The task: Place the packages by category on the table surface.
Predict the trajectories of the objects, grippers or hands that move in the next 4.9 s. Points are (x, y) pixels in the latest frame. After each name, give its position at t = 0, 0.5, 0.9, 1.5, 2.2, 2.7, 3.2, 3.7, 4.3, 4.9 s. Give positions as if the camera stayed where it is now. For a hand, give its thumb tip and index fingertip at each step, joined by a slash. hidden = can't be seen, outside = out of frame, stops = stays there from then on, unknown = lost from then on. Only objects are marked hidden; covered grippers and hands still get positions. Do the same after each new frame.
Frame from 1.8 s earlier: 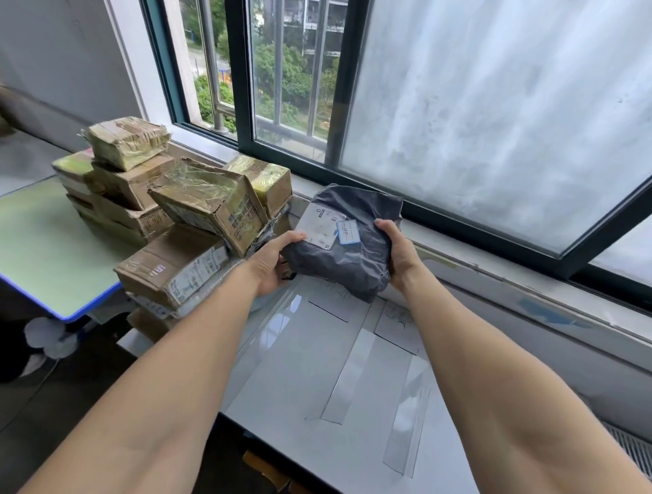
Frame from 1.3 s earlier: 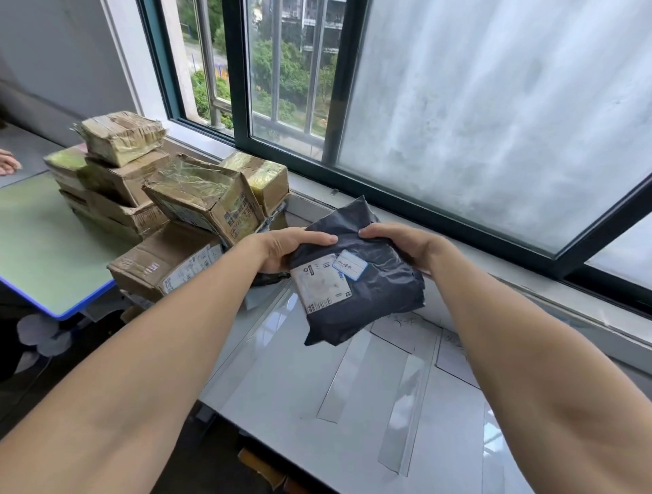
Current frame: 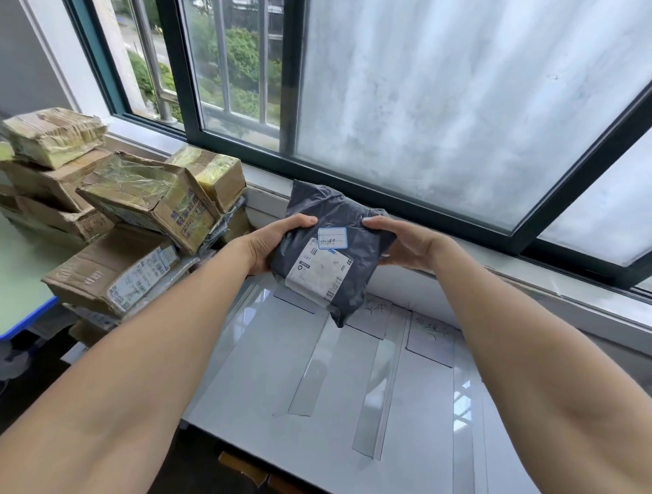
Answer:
dark gray plastic mailer: (329, 253) (432, 273) (463, 306) (466, 370) (451, 373) stops
left hand: (318, 225)/(322, 246) (407, 246)/(406, 266) (441, 278)/(438, 293) (442, 340)/(442, 365) (410, 351)/(410, 360) (404, 349)/(406, 358) (404, 353)/(406, 364) (407, 351)/(403, 363) (407, 347)/(402, 365) (405, 334)/(398, 349)
right hand: (360, 227)/(354, 228) (447, 249)/(435, 250) (473, 274)/(457, 281) (464, 360)/(465, 366) (452, 369)/(453, 366) (449, 367)/(450, 366) (450, 367)/(451, 366) (451, 367)/(453, 366) (451, 365)/(455, 363) (455, 359)/(468, 365)

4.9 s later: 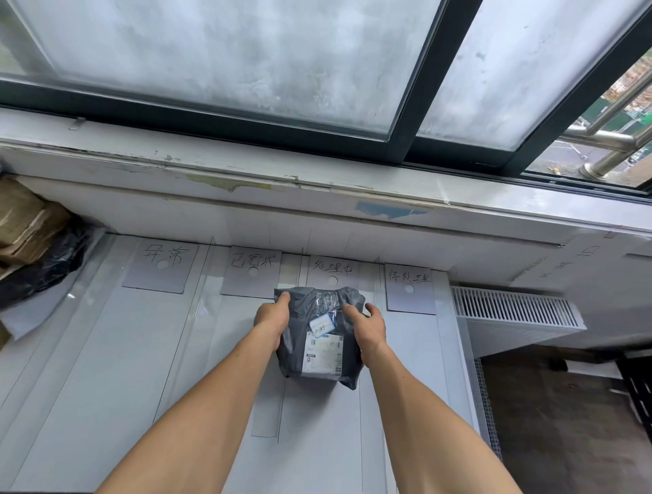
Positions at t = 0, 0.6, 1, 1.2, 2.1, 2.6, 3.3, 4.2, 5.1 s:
dark gray plastic mailer: (320, 335) (257, 348) stops
wide brown box with shiny tape: outside outside outside outside outside outside outside (36, 132) (171, 186)
left hand: (285, 292)/(285, 310) (234, 258)/(229, 271) (114, 232)/(100, 233) (34, 225)/(16, 215) outside outside outside outside (52, 166)/(59, 165)
right hand: (343, 306)/(364, 305) (290, 264)/(318, 249) (160, 244)/(200, 220) (84, 231)/(126, 199) outside outside outside outside (153, 229)/(190, 205)

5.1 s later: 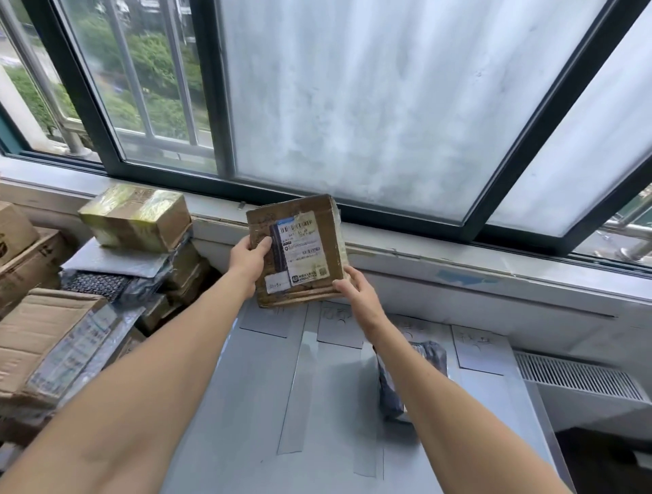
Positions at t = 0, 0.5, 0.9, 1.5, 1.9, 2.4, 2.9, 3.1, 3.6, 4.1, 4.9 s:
wide brown box with shiny tape: (296, 251) (328, 267) (335, 273) (378, 299) (441, 340) (445, 358) (439, 367) (441, 367) (441, 373) (443, 372) (441, 349)
left hand: (268, 237)/(270, 237) (298, 242)/(307, 239) (305, 248)/(313, 242) (351, 272)/(354, 271) (411, 309)/(416, 313) (414, 328)/(421, 330) (405, 338)/(410, 341) (407, 337)/(412, 339) (404, 345)/(414, 351) (405, 344)/(415, 351) (404, 295)/(383, 290)
right hand: (333, 281)/(343, 267) (362, 270)/(368, 268) (369, 276)/(375, 275) (414, 298)/(416, 297) (477, 335)/(476, 336) (476, 348)/(475, 350) (467, 360)/(466, 360) (468, 359)/(466, 360) (467, 367)/(467, 368) (467, 365)/(468, 367) (472, 324)/(485, 318)

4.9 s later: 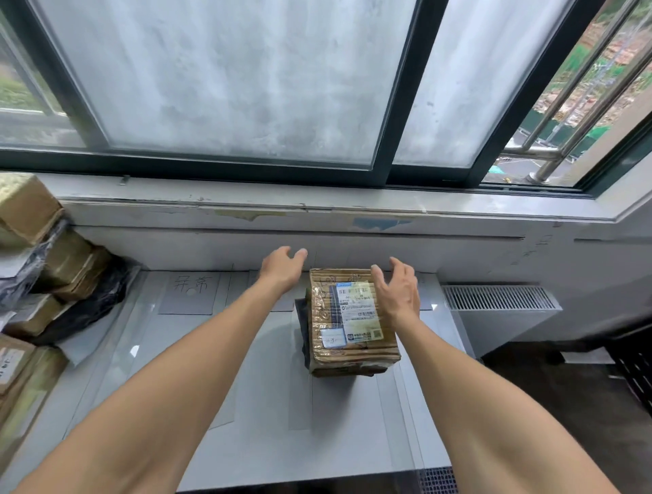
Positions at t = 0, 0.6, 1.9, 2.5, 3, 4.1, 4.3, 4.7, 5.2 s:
narrow creased brown box with white side label: outside outside outside (33, 325) (130, 297) (263, 271) (308, 268) (362, 279) (358, 286)
left hand: (302, 249)/(287, 248) (47, 185)/(33, 178) outside outside (54, 251)/(103, 265) (250, 221)/(264, 239) (294, 228)/(288, 226) (338, 245)/(328, 245) (334, 250)/(325, 251)
right hand: (375, 266)/(391, 259) (140, 211)/(164, 191) outside outside (89, 233)/(107, 224) (278, 219)/(267, 239) (332, 222)/(322, 233) (392, 240)/(383, 258) (373, 251)/(376, 260)

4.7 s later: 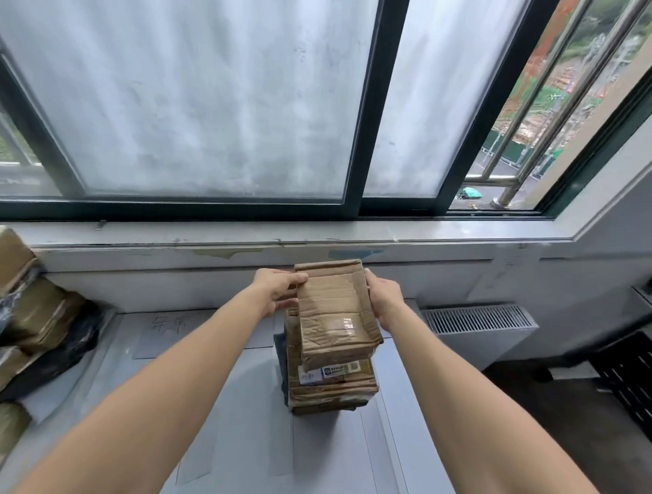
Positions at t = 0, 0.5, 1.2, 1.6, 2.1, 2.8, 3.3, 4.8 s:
narrow creased brown box with white side label: (337, 311) (334, 317) (328, 325) (330, 326) (331, 309) stops
left hand: (310, 279)/(302, 278) (307, 284)/(299, 285) (302, 292)/(296, 289) (302, 288)/(293, 288) (249, 261)/(239, 270) (13, 264)/outside outside outside
right hand: (363, 271)/(357, 288) (346, 282)/(349, 290) (342, 290)/(349, 294) (350, 283)/(355, 290) (345, 256)/(355, 260) (98, 240)/(132, 220) outside outside/(3, 235)

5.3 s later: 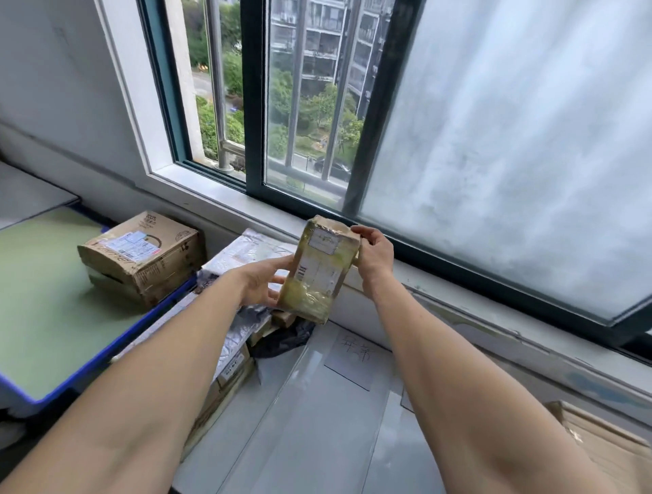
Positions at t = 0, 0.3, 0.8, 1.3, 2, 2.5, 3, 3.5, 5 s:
small box wrapped in yellow tape: (319, 269) (334, 276) (353, 291) (410, 315) (448, 441) outside outside outside outside
left hand: (308, 257)/(306, 274) (327, 266)/(320, 285) (349, 221)/(338, 234) (441, 260)/(438, 253) (472, 392)/(455, 378) outside outside outside outside
right hand: (356, 239)/(350, 232) (375, 246)/(366, 238) (404, 274)/(382, 307) (432, 327)/(400, 335) (497, 447)/(470, 439) outside outside outside outside

